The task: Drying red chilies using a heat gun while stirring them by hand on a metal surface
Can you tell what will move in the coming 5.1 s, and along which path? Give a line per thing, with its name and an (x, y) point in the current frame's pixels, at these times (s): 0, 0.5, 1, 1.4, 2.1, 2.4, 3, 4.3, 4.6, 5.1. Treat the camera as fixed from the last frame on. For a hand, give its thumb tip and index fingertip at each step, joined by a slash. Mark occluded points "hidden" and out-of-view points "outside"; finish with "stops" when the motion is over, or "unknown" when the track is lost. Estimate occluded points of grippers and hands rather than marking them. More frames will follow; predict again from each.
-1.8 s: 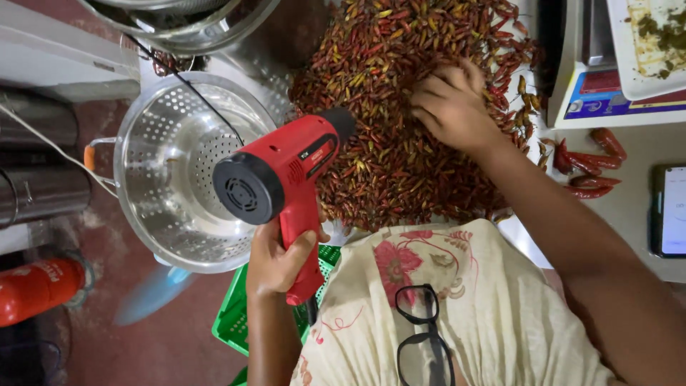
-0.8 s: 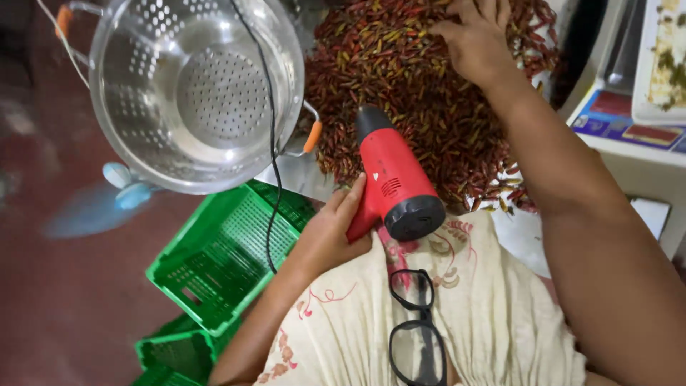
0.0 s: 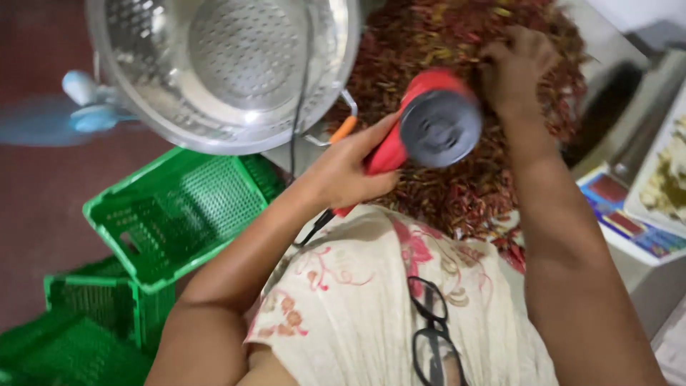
red heat gun: (423, 123) (385, 95) (387, 102) (392, 114) (382, 103) (372, 107) (378, 110) (391, 126) (401, 125) (392, 123)
pile of small red chilies: (472, 96) (466, 118) (465, 121) (464, 119) (463, 121) (457, 120) (462, 120) (465, 125) (465, 121) (448, 117)
left hand: (388, 176)/(405, 110) (370, 152)/(371, 97) (368, 159)/(375, 107) (373, 167)/(384, 120) (369, 163)/(376, 128) (358, 168)/(364, 140) (366, 171)/(371, 140) (378, 185)/(376, 168) (387, 185)/(385, 172) (377, 183)/(375, 173)
right hand: (482, 60)/(488, 51) (492, 70)/(488, 62) (486, 67)/(485, 50) (479, 66)/(483, 58) (468, 90)/(469, 82) (446, 65)/(435, 41) (488, 155)/(486, 129) (505, 175)/(528, 159) (503, 170)/(511, 160) (526, 153)/(533, 148)

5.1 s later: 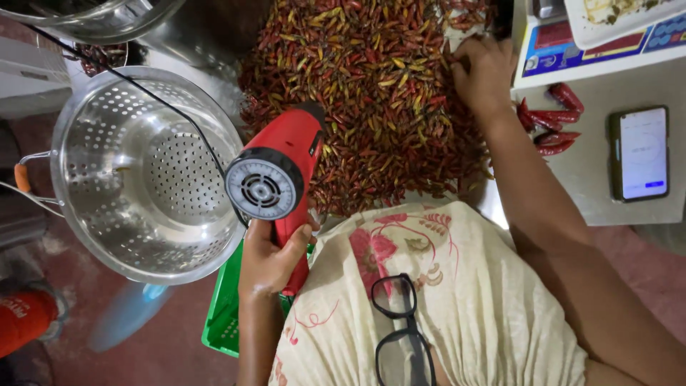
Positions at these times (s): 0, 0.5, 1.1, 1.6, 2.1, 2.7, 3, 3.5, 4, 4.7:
red heat gun: (281, 174) (283, 173) (283, 172) (286, 169) (282, 154) (304, 149) (377, 117) (460, 38) (399, 88) (298, 137)
pile of small red chilies: (364, 96) (364, 98) (366, 97) (372, 100) (375, 99) (383, 100) (391, 59) (359, 83) (408, 118) (380, 100)
left hand: (305, 227)/(300, 219) (308, 224)/(305, 218) (309, 223)/(304, 214) (312, 221)/(307, 214) (309, 211)/(313, 196) (328, 210)/(332, 175) (386, 182)/(385, 153) (457, 103)/(451, 60) (403, 155)/(401, 110) (323, 197)/(315, 157)
right hand: (456, 68)/(458, 59) (442, 73)/(439, 62) (378, 96)/(376, 57) (442, 62)/(436, 38) (419, 88)/(430, 39) (427, 136)/(429, 99) (455, 136)/(471, 97) (451, 150)/(466, 111) (447, 136)/(454, 104) (406, 133)/(416, 95)

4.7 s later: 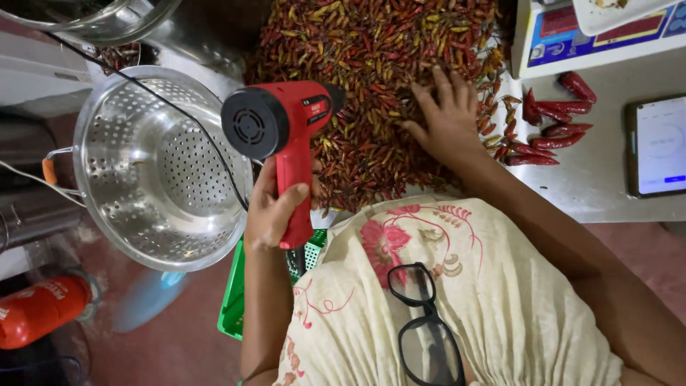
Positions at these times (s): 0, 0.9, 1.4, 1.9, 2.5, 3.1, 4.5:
red heat gun: (285, 129) (264, 168) (260, 200) (242, 189) (237, 200) (278, 228) (285, 130)
pile of small red chilies: (377, 91) (366, 105) (365, 87) (360, 94) (367, 101) (360, 105) (379, 100)
left hand: (310, 187)/(304, 149) (287, 222)/(280, 196) (275, 248)/(277, 221) (259, 241)/(262, 215) (256, 254)/(258, 226) (275, 280)/(282, 239) (309, 197)/(293, 144)
right hand: (404, 124)/(414, 85) (357, 96)/(350, 75) (300, 114)/(272, 95) (294, 88)/(258, 70) (336, 71)/(303, 65) (325, 75)/(300, 73) (430, 146)/(422, 137)

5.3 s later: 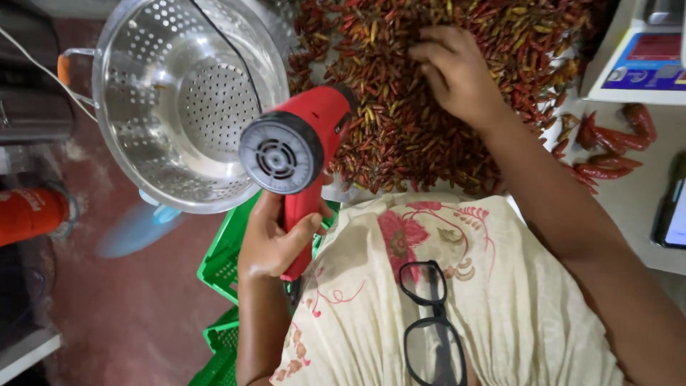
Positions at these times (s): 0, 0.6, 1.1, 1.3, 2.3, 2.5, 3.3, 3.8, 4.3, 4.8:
red heat gun: (298, 150) (259, 139) (256, 142) (277, 147) (244, 161) (228, 156) (311, 170) (332, 190) (341, 190) (382, 165)
pile of small red chilies: (423, 86) (447, 85) (459, 84) (423, 89) (445, 106) (452, 98) (425, 98) (431, 113) (443, 106) (439, 102)
left hand: (316, 215)/(315, 184) (285, 210)/(294, 182) (287, 215)/(294, 185) (298, 218)/(303, 187) (275, 247)/(283, 231) (257, 247)/(264, 239) (316, 237)/(320, 207) (349, 251)/(342, 221) (365, 259)/(360, 223) (391, 238)/(386, 196)
right hand: (418, 72)/(408, 57) (369, 88)/(369, 65) (384, 94)/(374, 65) (423, 95)/(419, 70) (342, 187)/(323, 178) (335, 165)/(318, 135) (446, 151)/(464, 116) (452, 197)/(459, 144) (448, 206)/(438, 152) (453, 123)/(454, 85)

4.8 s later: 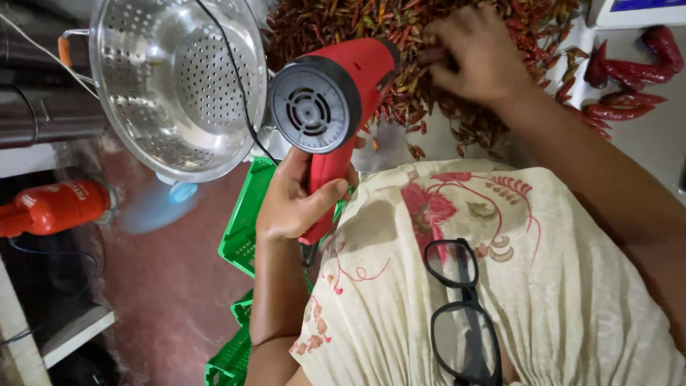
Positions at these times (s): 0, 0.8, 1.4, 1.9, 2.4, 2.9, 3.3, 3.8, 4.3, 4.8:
red heat gun: (332, 105) (323, 101) (311, 113) (304, 134) (315, 138) (382, 137) (373, 122) (468, 134) (460, 135) (436, 133)
pile of small red chilies: (418, 48) (421, 37) (410, 47) (406, 57) (407, 61) (412, 60) (418, 59) (413, 56) (410, 56) (416, 54)
left hand: (344, 181)/(343, 140) (330, 182)/(338, 148) (323, 185)/(327, 155) (312, 202)/(316, 173) (321, 207)/(324, 174) (365, 201)/(375, 162) (367, 188)/(371, 154) (434, 194)/(457, 152) (429, 195)/(452, 157) (412, 196)/(427, 162)
right hand: (435, 71)/(432, 27) (438, 98)/(436, 66) (418, 103)/(407, 55) (426, 116)/(411, 82) (438, 40)/outside (549, 86)/(550, 91) (550, 122)/(560, 114) (534, 146)/(548, 134) (532, 134)/(543, 132) (537, 118)/(539, 114)

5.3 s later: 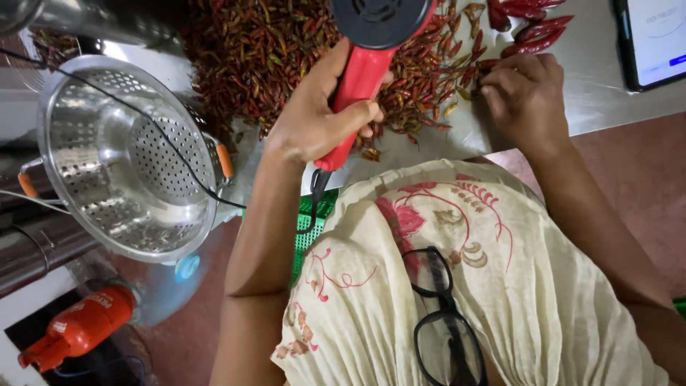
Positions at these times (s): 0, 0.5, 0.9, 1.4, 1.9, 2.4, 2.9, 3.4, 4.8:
red heat gun: (375, 32) (315, 139) (237, 168) (259, 140) (332, 139) (339, 129) (313, 137) (346, 114) (277, 119)
pile of small red chilies: (311, 59) (321, 59) (320, 78) (320, 70) (322, 60) (323, 55) (319, 54) (316, 27) (303, 24)
left hand: (375, 110)/(380, 48) (310, 208)/(315, 168) (254, 232)/(252, 193) (273, 208)/(277, 166) (328, 209)/(339, 174) (333, 200)/(335, 169) (321, 206)/(317, 172) (350, 183)/(338, 140) (316, 185)/(310, 172)
right hand: (485, 85)/(484, 81) (432, 100)/(431, 56) (379, 103)/(365, 85) (446, 71)/(438, 64) (451, 124)/(446, 118) (434, 127)/(425, 102) (421, 114)/(415, 98) (445, 104)/(451, 100) outside

